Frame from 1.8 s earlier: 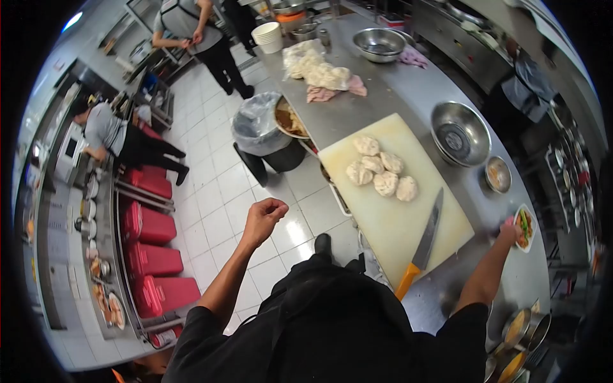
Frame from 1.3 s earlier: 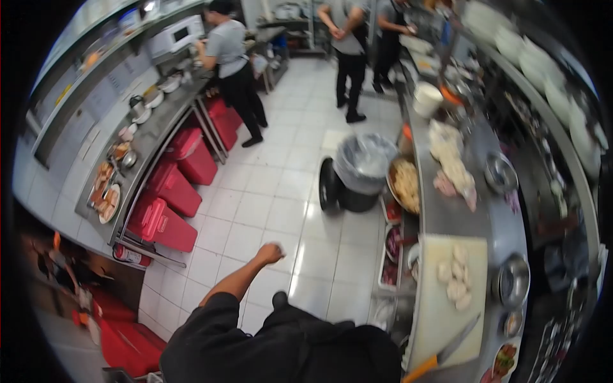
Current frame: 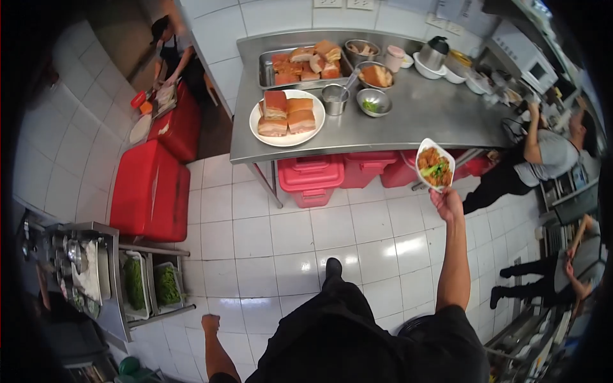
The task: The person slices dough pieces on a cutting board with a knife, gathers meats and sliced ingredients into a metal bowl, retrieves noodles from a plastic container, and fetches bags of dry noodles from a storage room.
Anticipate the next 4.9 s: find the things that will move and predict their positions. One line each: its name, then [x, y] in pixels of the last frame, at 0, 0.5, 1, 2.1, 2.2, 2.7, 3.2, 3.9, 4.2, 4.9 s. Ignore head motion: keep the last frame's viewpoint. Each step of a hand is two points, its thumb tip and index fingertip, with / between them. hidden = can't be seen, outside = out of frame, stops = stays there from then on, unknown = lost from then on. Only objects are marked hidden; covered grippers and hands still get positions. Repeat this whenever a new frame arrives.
small white dish of food: [435, 166] [449, 109] [449, 109] hidden hidden hidden hidden hidden hidden hidden
left hand: [217, 315]/[217, 319] [269, 310]/[268, 311] [295, 351]/[294, 351] outside outside outside outside outside stops
right hand: [443, 190]/[436, 184] [440, 130]/[437, 130] [400, 217]/[403, 223] outside outside outside outside outside stops

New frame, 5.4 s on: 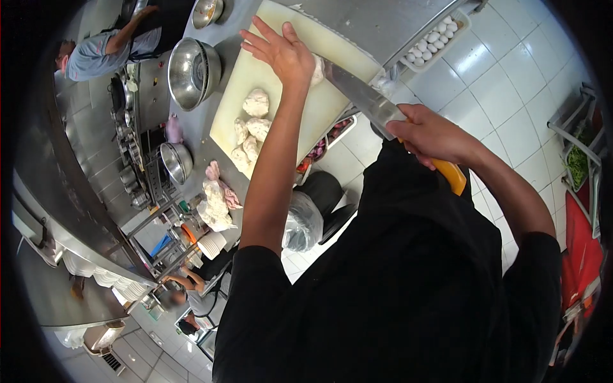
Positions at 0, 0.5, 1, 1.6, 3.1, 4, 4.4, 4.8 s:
knife with orange handle: [383, 115] [376, 116] [348, 111] [340, 109] [376, 139] [326, 156] [322, 117] [299, 152]
pale dough piece: [314, 69] [315, 70] [310, 71] [296, 81] [287, 84] stops
left hand: [290, 25]/[254, 22] [286, 25]/[252, 20] [285, 28]/[255, 22] [291, 81]/[307, 64] [292, 87]/[274, 74] [294, 90]/[286, 81] [292, 90]/[283, 80] [287, 90]/[286, 83]
right hand: [388, 124]/[396, 133] [386, 129]/[394, 138] [356, 123]/[363, 129] [354, 115]/[365, 115] [424, 150]/[421, 127] [386, 157]/[388, 144] [370, 120]/[369, 108] [355, 144]/[359, 134]

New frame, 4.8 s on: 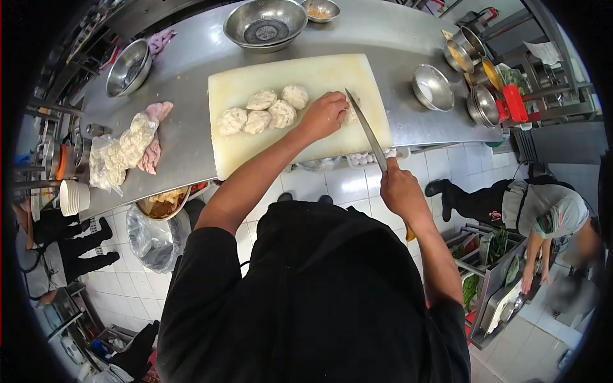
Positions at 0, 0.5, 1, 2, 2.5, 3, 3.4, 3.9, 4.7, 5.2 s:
knife with orange handle: [378, 153] [365, 147] [370, 151] [362, 153] [362, 153] [364, 141] [381, 143] [401, 151] [389, 181] [393, 181]
pale dough piece: [349, 113] [350, 107] [351, 109] [347, 107] [347, 107] [349, 107] [358, 95] [354, 77] stops
pale dough piece: [295, 96] [295, 96] [295, 96] [295, 96] [295, 96] [295, 96] [295, 96] [300, 94] [342, 129] [343, 130]
left hand: [343, 112]/[346, 109] [344, 113]/[347, 107] [338, 111]/[340, 108] [332, 112]/[333, 109] [333, 111]/[335, 110] [339, 123]/[333, 102] [363, 112]/[347, 86] [309, 106]/[301, 80] [357, 102]/[354, 80] [358, 103]/[359, 77]
right hand: [387, 174]/[391, 170] [374, 171]/[378, 166] [379, 172]/[383, 168] [373, 174]/[376, 169] [374, 180]/[375, 170] [376, 171]/[379, 164] [387, 165]/[390, 159] [407, 167]/[407, 170] [396, 193]/[393, 202] [400, 192]/[395, 199]

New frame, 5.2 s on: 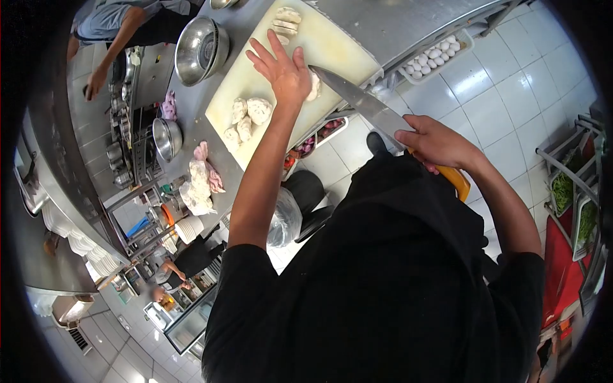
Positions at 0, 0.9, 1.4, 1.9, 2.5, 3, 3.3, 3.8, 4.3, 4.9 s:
knife with orange handle: [386, 120] [367, 114] [350, 113] [335, 118] [336, 114] [342, 116] [340, 115] [368, 134] [355, 131] [330, 124]
pale dough piece: [312, 86] [309, 86] [308, 86] [303, 86] [307, 92] [305, 91] [300, 87] [290, 77] [287, 86] [283, 85]
left hand: [301, 51]/[271, 33] [298, 51]/[266, 35] [297, 50]/[269, 31] [291, 55]/[264, 38] [295, 94]/[305, 85] [291, 91]/[299, 82] [291, 91]/[298, 77] [285, 82]/[287, 75] [293, 96]/[283, 85] [286, 92]/[282, 87]
right hand: [400, 133]/[404, 141] [379, 127]/[386, 133] [359, 127]/[372, 131] [344, 131]/[355, 129] [369, 138]/[367, 129] [370, 138]/[365, 126] [367, 134]/[364, 121] [390, 159]/[394, 146] [379, 161]/[378, 143] [372, 163]/[336, 117]

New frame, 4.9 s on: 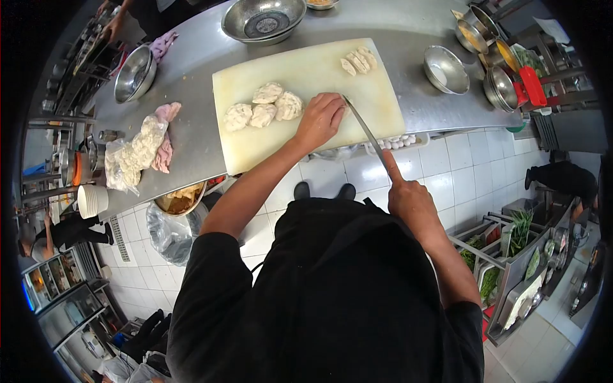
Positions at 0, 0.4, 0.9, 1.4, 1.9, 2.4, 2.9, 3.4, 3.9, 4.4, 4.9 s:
knife with orange handle: [380, 154] [363, 132] [370, 145] [361, 138] [365, 138] [361, 141] [353, 127] [359, 142] [360, 146] [353, 135] [414, 143]
pale dough piece: [342, 102] [344, 105] [347, 102] [344, 108] [342, 105] [342, 107] [345, 107] [349, 101] [350, 101] [349, 100] [354, 95]
left hand: [341, 110]/[343, 104] [341, 109]/[342, 103] [336, 110]/[337, 105] [336, 109]/[337, 104] [332, 112]/[333, 108] [333, 110]/[335, 106] [331, 112]/[333, 107] [325, 115]/[325, 110] [327, 111]/[327, 108] [326, 113]/[327, 110] [358, 114]/[337, 82]
right hand: [399, 195]/[391, 152] [384, 172]/[374, 133] [390, 184]/[381, 141] [383, 185]/[373, 142] [386, 176]/[374, 133] [385, 185]/[372, 141] [376, 168]/[361, 128] [376, 171]/[376, 154] [377, 177]/[377, 168] [371, 161]/[370, 147] [414, 165]/[416, 162]

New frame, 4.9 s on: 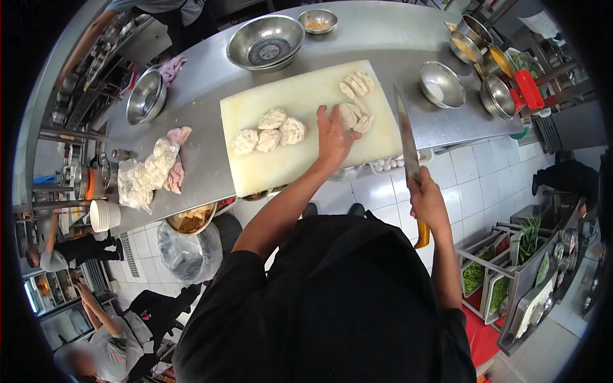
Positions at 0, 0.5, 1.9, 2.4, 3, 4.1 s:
knife with orange handle: [411, 161] [397, 167] [364, 189] [373, 196] [391, 212] [388, 206]
pale dough piece: [354, 117] [349, 97] [355, 98] stops
pale dough piece: [292, 131] [292, 131] [292, 131] [292, 131] [339, 139] [350, 140]
pale dough piece: [268, 140] [268, 140] [269, 137] [260, 140] [251, 144] [251, 144]
left hand: [357, 136]/[337, 106] [339, 116]/[328, 91] [276, 145]/[270, 124] [263, 148]/[264, 128] [338, 152]/[341, 125] [350, 142]/[348, 130]
right hand: [412, 182]/[414, 179] [406, 194]/[408, 188] [364, 211]/[370, 199] [378, 217]/[380, 204] [396, 227]/[396, 232] [395, 219]/[394, 226]

